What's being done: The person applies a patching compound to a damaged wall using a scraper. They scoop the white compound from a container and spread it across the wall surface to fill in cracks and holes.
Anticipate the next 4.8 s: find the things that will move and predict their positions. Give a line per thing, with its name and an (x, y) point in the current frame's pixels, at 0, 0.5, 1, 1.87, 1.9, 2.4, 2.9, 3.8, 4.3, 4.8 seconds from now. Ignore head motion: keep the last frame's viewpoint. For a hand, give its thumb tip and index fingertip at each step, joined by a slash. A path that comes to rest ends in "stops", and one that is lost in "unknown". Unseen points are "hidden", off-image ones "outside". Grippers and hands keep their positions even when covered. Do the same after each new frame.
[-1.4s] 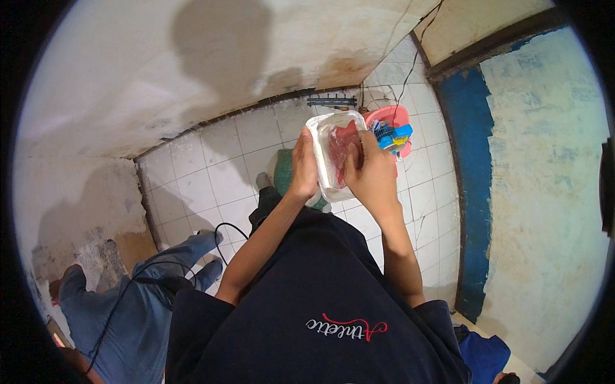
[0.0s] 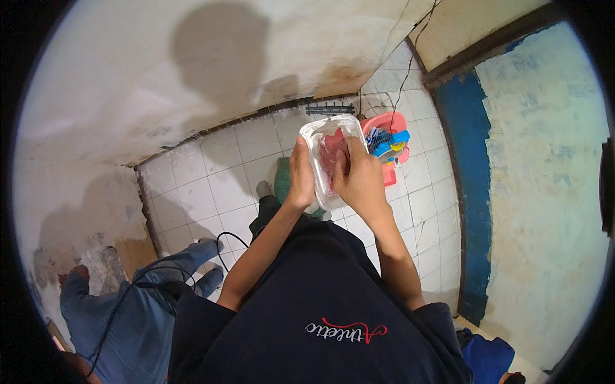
red plastic scraper: (335, 156) (347, 160) (336, 163) (341, 163) (342, 163) (339, 162) (342, 159) (340, 165) (349, 161) (349, 160)
right hand: (344, 158)/(348, 140) (353, 157)/(356, 150) (346, 160)/(348, 148) (348, 158)/(351, 152) (347, 159)/(350, 152) (347, 160)/(350, 150) (350, 155)/(354, 144) (349, 162)/(351, 154) (359, 162)/(362, 151) (356, 157)/(359, 151)

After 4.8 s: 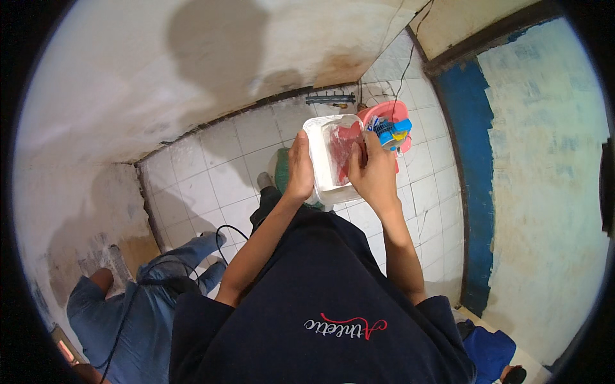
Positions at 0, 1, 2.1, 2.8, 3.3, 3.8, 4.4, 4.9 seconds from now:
white rectangular plastic container: (336, 158) (330, 158) (335, 155) (333, 158) (332, 159) (344, 159) (322, 112) (334, 109)
red plastic scraper: (348, 150) (335, 154) (339, 153) (335, 155) (336, 155) (348, 157) (324, 103) (342, 101)
left hand: (298, 133)/(319, 132) (293, 136)/(315, 133) (298, 136)/(320, 132) (298, 142)/(319, 137) (299, 143)/(318, 140) (310, 143)/(328, 140) (294, 91)/(310, 96) (306, 89)/(326, 90)
right hand: (355, 146)/(358, 140) (342, 150)/(348, 146) (347, 153)/(352, 147) (342, 161)/(344, 148) (343, 159)/(347, 150) (354, 157)/(359, 152) (330, 107)/(333, 101) (348, 99)/(353, 98)

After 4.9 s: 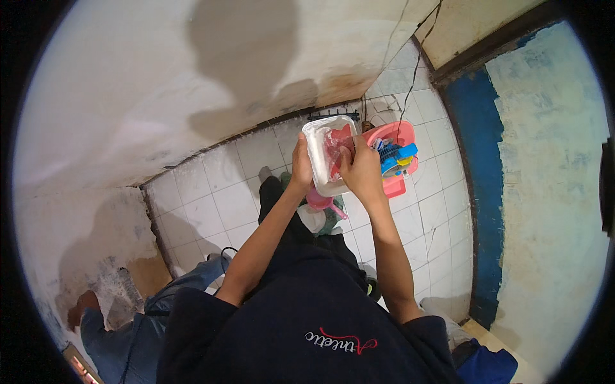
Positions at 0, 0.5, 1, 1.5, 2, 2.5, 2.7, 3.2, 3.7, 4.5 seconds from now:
white rectangular plastic container: (332, 155) (332, 131) (319, 131) (283, 146) (270, 160) (268, 167) (270, 166) (272, 167) (274, 168) (268, 173)
red plastic scraper: (339, 151) (349, 127) (335, 128) (337, 90) (343, 93) (324, 99) (326, 79) (335, 83) (330, 89) (339, 83)
left hand: (301, 134)/(324, 133) (306, 110)/(324, 114) (299, 108)/(310, 116) (268, 126)/(278, 132) (254, 141)/(263, 146) (252, 149)/(262, 154) (255, 147)/(266, 153) unknown
right hand: (346, 148)/(351, 147) (357, 129)/(358, 130) (339, 134)/(337, 131) (335, 89)/(330, 89) (337, 94)/(339, 91) (320, 100)/(320, 98) (320, 80)/(320, 80) (328, 88)/(334, 84) (327, 92)/(331, 88) (346, 84)/(343, 84)

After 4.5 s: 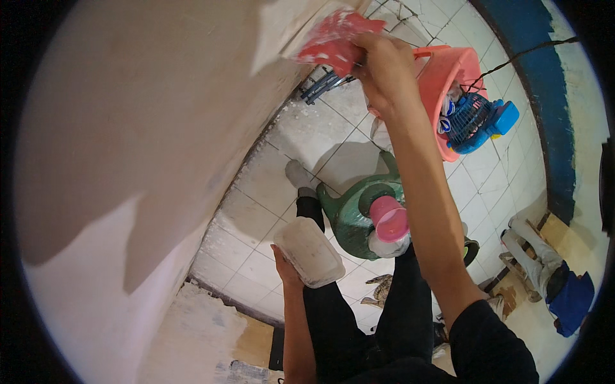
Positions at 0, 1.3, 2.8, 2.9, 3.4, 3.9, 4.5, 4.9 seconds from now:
white rectangular plastic container: (308, 252) (309, 251) (317, 246) (316, 248) (313, 245) (320, 244) (307, 249) (303, 245)
red plastic scraper: (334, 40) (243, 119) (288, 60) (311, 41) (269, 154) (328, 62) (281, 58) (236, 141)
left hand: (272, 246)/(289, 233) (277, 243)/(290, 230) (279, 240)/(299, 226) (279, 242)/(298, 227) (281, 237)/(295, 225) (284, 236)/(301, 225) (273, 242)/(290, 230) (271, 244)/(281, 231)
right hand: (354, 36)/(347, 37) (250, 154)/(251, 120) (303, 52)/(290, 57) (341, 42)/(326, 42) (267, 160)/(264, 150) (318, 84)/(313, 87) (330, 32)/(315, 37) (245, 171)/(245, 146)

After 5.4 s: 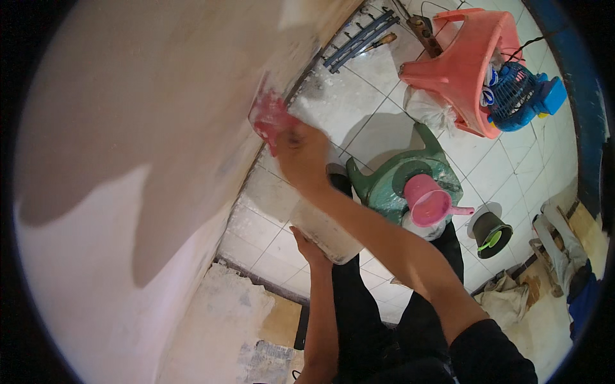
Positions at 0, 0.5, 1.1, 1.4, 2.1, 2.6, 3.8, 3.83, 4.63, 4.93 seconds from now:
white rectangular plastic container: (327, 227) (326, 229) (332, 225) (340, 197) (364, 174) (368, 170) (361, 152) (358, 152) (338, 212) (342, 209)
red plastic scraper: (272, 115) (338, 47) (289, 66) (360, 149) (378, 191) (395, 188) (395, 157) (394, 155) (286, 95) (307, 55)
left hand: (292, 228)/(306, 211) (288, 228)/(303, 211) (295, 222)/(311, 206) (294, 196)/(312, 172) (300, 188)/(320, 139) (308, 184)/(323, 140) (304, 159)/(325, 129) (301, 160)/(321, 131) (298, 219)/(313, 197) (302, 215)/(317, 193)
right hand: (282, 117)/(275, 119) (359, 49)/(351, 45) (284, 89)/(284, 88) (401, 167)/(403, 154) (400, 197)/(398, 175) (413, 188)/(411, 164) (425, 153)/(419, 141) (425, 153)/(418, 141) (298, 95)/(291, 97) (303, 70)/(299, 78)

